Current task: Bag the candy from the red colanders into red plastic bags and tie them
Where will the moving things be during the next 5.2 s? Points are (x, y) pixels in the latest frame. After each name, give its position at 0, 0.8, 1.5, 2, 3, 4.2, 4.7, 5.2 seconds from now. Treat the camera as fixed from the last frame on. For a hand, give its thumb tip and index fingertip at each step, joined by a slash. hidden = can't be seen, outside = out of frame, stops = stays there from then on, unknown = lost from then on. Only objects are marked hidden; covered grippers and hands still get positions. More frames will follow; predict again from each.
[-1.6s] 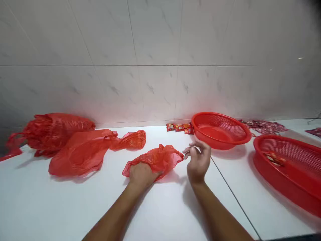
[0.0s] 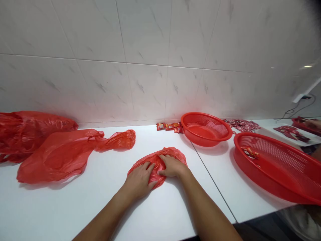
red plastic bag: (158, 165) (169, 173) (166, 181) (152, 180) (151, 169) (150, 170) (151, 170) (150, 163)
large red colander: (280, 166) (253, 160) (237, 157) (157, 130) (169, 126) (154, 129) (144, 136) (169, 120)
batch of wrapped candies: (250, 153) (228, 151) (209, 149) (155, 147) (164, 141) (158, 144) (151, 168) (151, 168)
left hand: (154, 179)/(155, 167) (160, 186)/(160, 169) (156, 196)/(159, 169) (141, 191)/(151, 165) (138, 163)/(140, 159) (138, 171)/(141, 154) (147, 179)/(146, 158) (148, 180)/(144, 154)

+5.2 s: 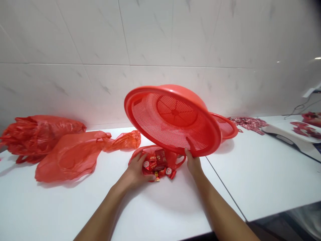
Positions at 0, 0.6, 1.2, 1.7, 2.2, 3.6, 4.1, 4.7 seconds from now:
red plastic bag: (156, 162) (155, 159) (155, 160) (160, 164) (155, 162) (156, 153) (160, 150) (162, 144)
large red colander: (173, 119) (295, 142) (270, 145) (248, 148) stops
batch of wrapped candies: (157, 165) (158, 162) (156, 161) (157, 169) (151, 164) hidden (163, 151) hidden
left hand: (155, 178)/(151, 153) (167, 186)/(173, 172) (163, 166)/(166, 170) (147, 154)/(146, 150) (135, 163)/(135, 154) (122, 138)/(129, 136) (131, 144)/(134, 142) (126, 134)/(127, 136)
right hand: (185, 147)/(181, 152) (296, 170)/(294, 175) unknown

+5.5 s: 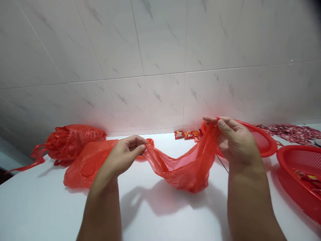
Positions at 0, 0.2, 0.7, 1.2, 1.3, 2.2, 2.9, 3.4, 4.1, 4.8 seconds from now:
red plastic bag: (186, 171) (193, 158) (190, 161) (176, 182) (170, 181) (178, 171) (171, 183) (169, 175) (165, 168) (164, 186)
left hand: (149, 145)/(148, 147) (146, 141)/(146, 140) (147, 137)/(144, 141) (167, 137)/(165, 145) (168, 140)/(167, 147) (182, 165)/(180, 161) (174, 164)/(170, 167) (172, 155)/(177, 144) (138, 163)/(137, 166) (172, 182)/(171, 163)
right hand: (217, 120)/(213, 120) (219, 119)/(222, 105) (212, 120)/(220, 104) (169, 147)/(165, 137) (162, 161)/(161, 151) (177, 133)/(172, 147) (172, 154)/(168, 153) (174, 144)/(169, 146) (181, 154)/(193, 162) (158, 151)/(170, 168)

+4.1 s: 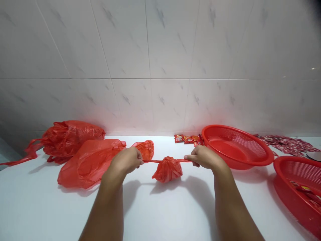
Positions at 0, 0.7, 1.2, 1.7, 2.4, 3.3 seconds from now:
red plastic bag: (168, 170) (170, 186) hidden hidden hidden hidden
red plastic bag: (144, 149) (144, 149) (144, 149) (144, 149) (171, 182) (166, 181)
left hand: (140, 164)/(139, 166) (178, 184)/(176, 165) unknown
right hand: (183, 157)/(196, 165) (166, 151)/(176, 169) (167, 165)/(169, 168) (140, 181)/(142, 163) (170, 183)/(168, 164) (200, 158)/(190, 153)

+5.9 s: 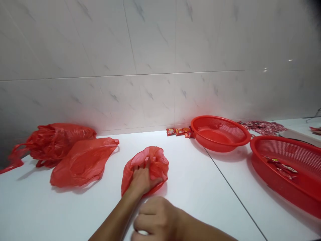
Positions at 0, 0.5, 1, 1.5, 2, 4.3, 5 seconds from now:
red plastic bag: hidden (170, 172) (166, 185) (177, 185) (191, 192) (167, 176) (168, 174)
large red colander: (288, 169) (288, 169) (288, 169) (288, 169) outside (158, 137) (216, 116)
batch of wrapped candies: (282, 168) (282, 168) (282, 168) (282, 168) (282, 165) (167, 158) (166, 169)
right hand: (132, 236)/(143, 224) (171, 166)/(177, 171) (167, 203)/(166, 209) (189, 204)/(180, 175) outside (185, 160)/(185, 157) (207, 148)/(209, 142)

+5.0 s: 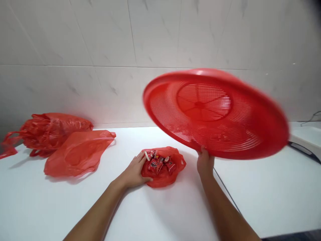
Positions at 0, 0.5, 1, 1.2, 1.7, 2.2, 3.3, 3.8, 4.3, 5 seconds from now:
red plastic bag: (163, 169) (163, 168) (162, 168) (163, 168) (162, 166) (160, 160) (169, 163) (175, 162) (178, 157) (171, 164)
large red colander: (215, 114) (291, 153) (292, 169) (274, 162) stops
right hand: (203, 146)/(206, 140) (250, 157)/(246, 155) (258, 157)/(252, 161) (243, 150)/(238, 156) (185, 153)/(186, 161) (173, 120)/(173, 123) (157, 149)/(160, 136) (164, 134)/(177, 148) (175, 122)/(168, 136) (179, 142)/(165, 139)

